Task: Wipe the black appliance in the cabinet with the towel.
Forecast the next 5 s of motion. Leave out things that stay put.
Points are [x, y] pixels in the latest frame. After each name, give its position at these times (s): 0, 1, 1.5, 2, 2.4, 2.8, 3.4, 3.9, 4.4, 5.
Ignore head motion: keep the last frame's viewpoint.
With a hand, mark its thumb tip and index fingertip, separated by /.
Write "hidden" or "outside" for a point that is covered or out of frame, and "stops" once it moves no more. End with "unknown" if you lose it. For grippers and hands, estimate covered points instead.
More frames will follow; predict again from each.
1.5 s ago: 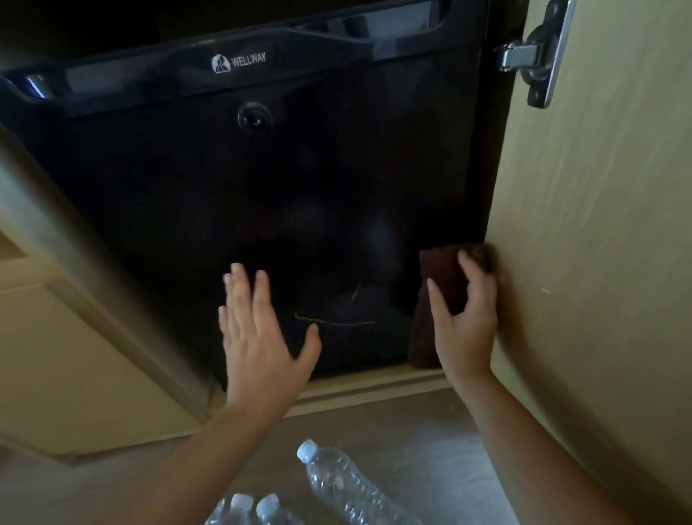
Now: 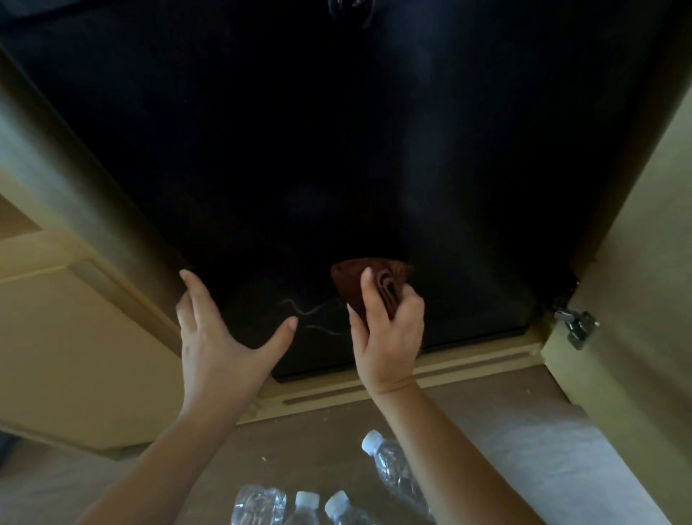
dark brown towel: [368, 285] [364, 300] [268, 331] [263, 331] [219, 302] [225, 355] [207, 298] [277, 350] [281, 393] [380, 410]
left hand: [299, 325]/[186, 258] [285, 351]/[180, 260] [247, 372]/[178, 262] [200, 357]/[170, 264] [158, 360]/[147, 264] [112, 322]/[114, 258] [120, 320]/[141, 297] [180, 312]/[197, 288] [201, 320]/[216, 294] [210, 331]/[225, 309]
right hand: [356, 295]/[371, 264] [344, 306]/[371, 281] [254, 339]/[270, 305] [251, 330]/[255, 285] [205, 286]/[212, 238] [211, 342]/[210, 303] [201, 313]/[186, 284] [261, 341]/[248, 305] [265, 389]/[253, 366] [358, 403]/[340, 373]

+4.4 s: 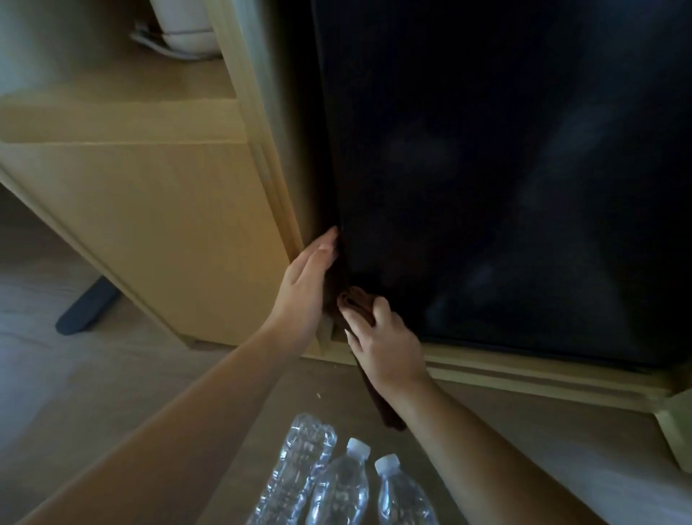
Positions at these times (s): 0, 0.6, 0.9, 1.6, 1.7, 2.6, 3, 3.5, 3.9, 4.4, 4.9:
dark brown towel: [364, 341] [458, 394] [415, 394] [538, 423] [582, 431] [611, 421] [629, 389] [529, 387] [427, 373] [542, 353] [538, 351]
left hand: [326, 243]/[341, 222] [332, 256]/[343, 240] [334, 254]/[344, 237] [377, 306]/[340, 244] [372, 310]/[339, 241] [363, 304]/[337, 243] [362, 303]/[339, 241] [365, 301]/[345, 242] stops
right hand: [349, 332]/[343, 306] [433, 379]/[424, 342] [389, 360]/[385, 339] [511, 377]/[500, 356] [555, 384]/[549, 354] [654, 383]/[670, 368] [675, 352]/outside [561, 351]/[584, 333] [440, 333]/[457, 310] [547, 311]/[574, 281] [564, 319]/[594, 301]

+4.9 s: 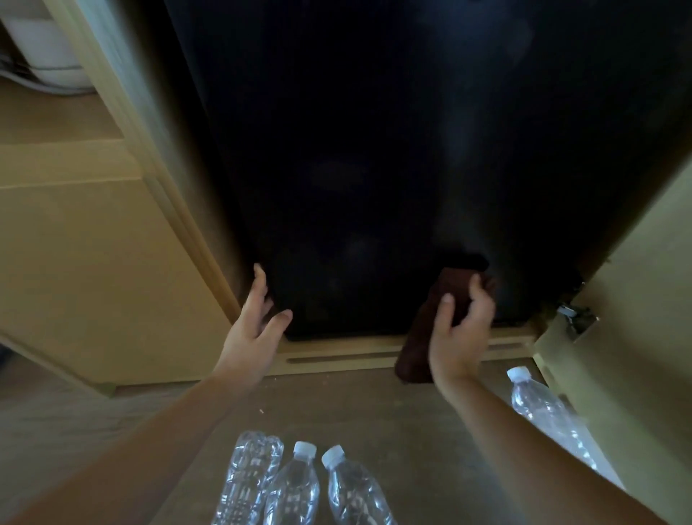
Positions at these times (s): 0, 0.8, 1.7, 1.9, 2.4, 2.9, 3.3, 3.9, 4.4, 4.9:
dark brown towel: [435, 325] [395, 324] [324, 349] [353, 391] [414, 303] [412, 179] [391, 239] [471, 153] [477, 178] [476, 120]
left hand: [285, 307]/[257, 258] [268, 293]/[255, 262] [254, 281]/[258, 250] [258, 285]/[257, 251] [266, 229]/[230, 195] [219, 128]/[187, 87] [267, 138]/[190, 73] [295, 150]/[198, 85] [297, 150]/[195, 86] [284, 150]/[198, 83]
right hand: [447, 295]/[467, 277] [394, 285]/[407, 256] [312, 316]/[315, 290] [331, 357]/[327, 335] [407, 254]/[413, 218] [430, 100]/[455, 50] [381, 182]/[389, 135] [497, 58]/outside [487, 85]/[513, 24] outside

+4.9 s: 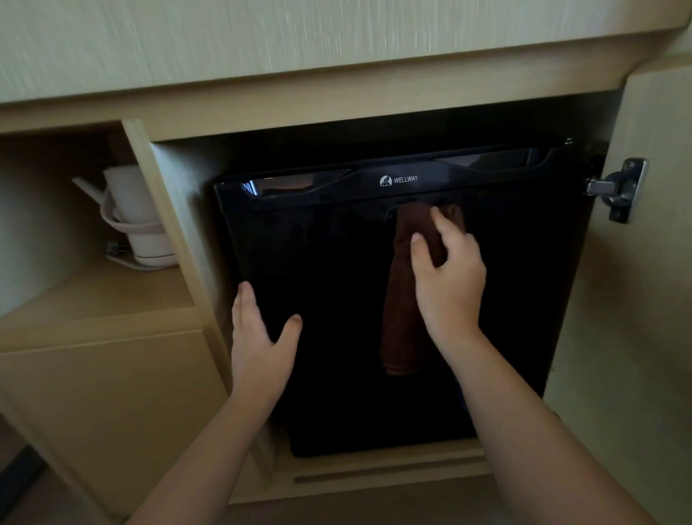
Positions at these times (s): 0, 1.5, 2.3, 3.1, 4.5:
dark brown towel: [409, 288] [498, 244] [511, 313] [498, 452] [340, 513]
left hand: [293, 309]/[244, 273] [321, 310]/[250, 277] [308, 327]/[251, 288] [330, 416]/[272, 373] [311, 472]/[281, 408]
right hand: [421, 231]/[436, 202] [526, 191]/[547, 165] [534, 269]/[556, 248] [505, 418]/[516, 401] [341, 463]/[351, 441]

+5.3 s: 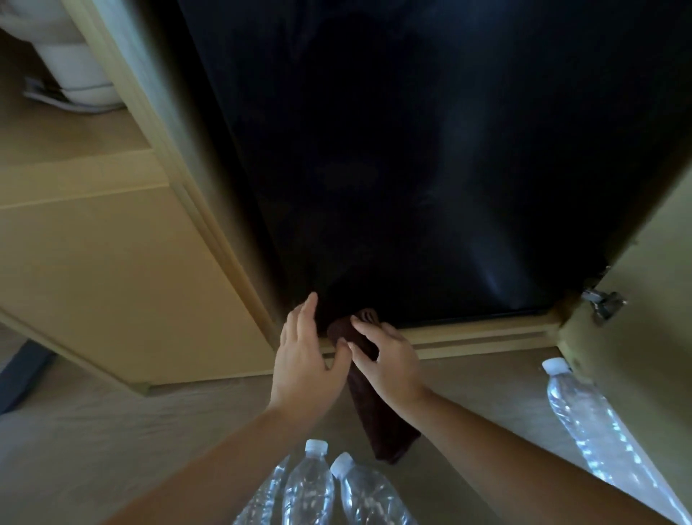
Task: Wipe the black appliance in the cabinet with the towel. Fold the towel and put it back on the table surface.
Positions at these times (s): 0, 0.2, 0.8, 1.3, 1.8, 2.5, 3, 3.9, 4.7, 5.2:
dark brown towel: [372, 390] [419, 378] [463, 347] [675, 257] hidden hidden hidden hidden hidden outside
left hand: [343, 336]/[314, 287] [398, 329]/[373, 278] [410, 292]/[372, 250] [325, 27]/[284, 103] unknown
right hand: [347, 343]/[350, 314] [394, 328]/[397, 298] [438, 285]/[443, 251] [544, 113]/[530, 64] unknown

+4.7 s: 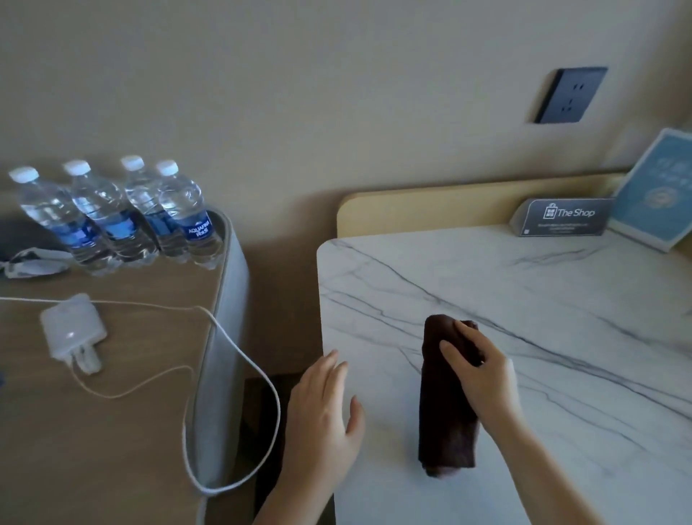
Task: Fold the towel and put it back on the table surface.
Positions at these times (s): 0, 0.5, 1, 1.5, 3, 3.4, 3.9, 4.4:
dark brown towel: [446, 395] [401, 334] [395, 325] [396, 323] [390, 239] stops
left hand: [353, 395]/[348, 367] [356, 348]/[357, 326] [376, 358]/[376, 331] [378, 374]/[383, 336] [380, 254]/[378, 233] [390, 301]/[385, 283] [414, 397]/[405, 375] outside
right hand: [442, 342]/[454, 318] [431, 305]/[451, 302] [435, 326]/[444, 317] [424, 337]/[417, 314] [410, 251]/[403, 230] [429, 288]/[429, 270] [481, 389]/[477, 369] outside

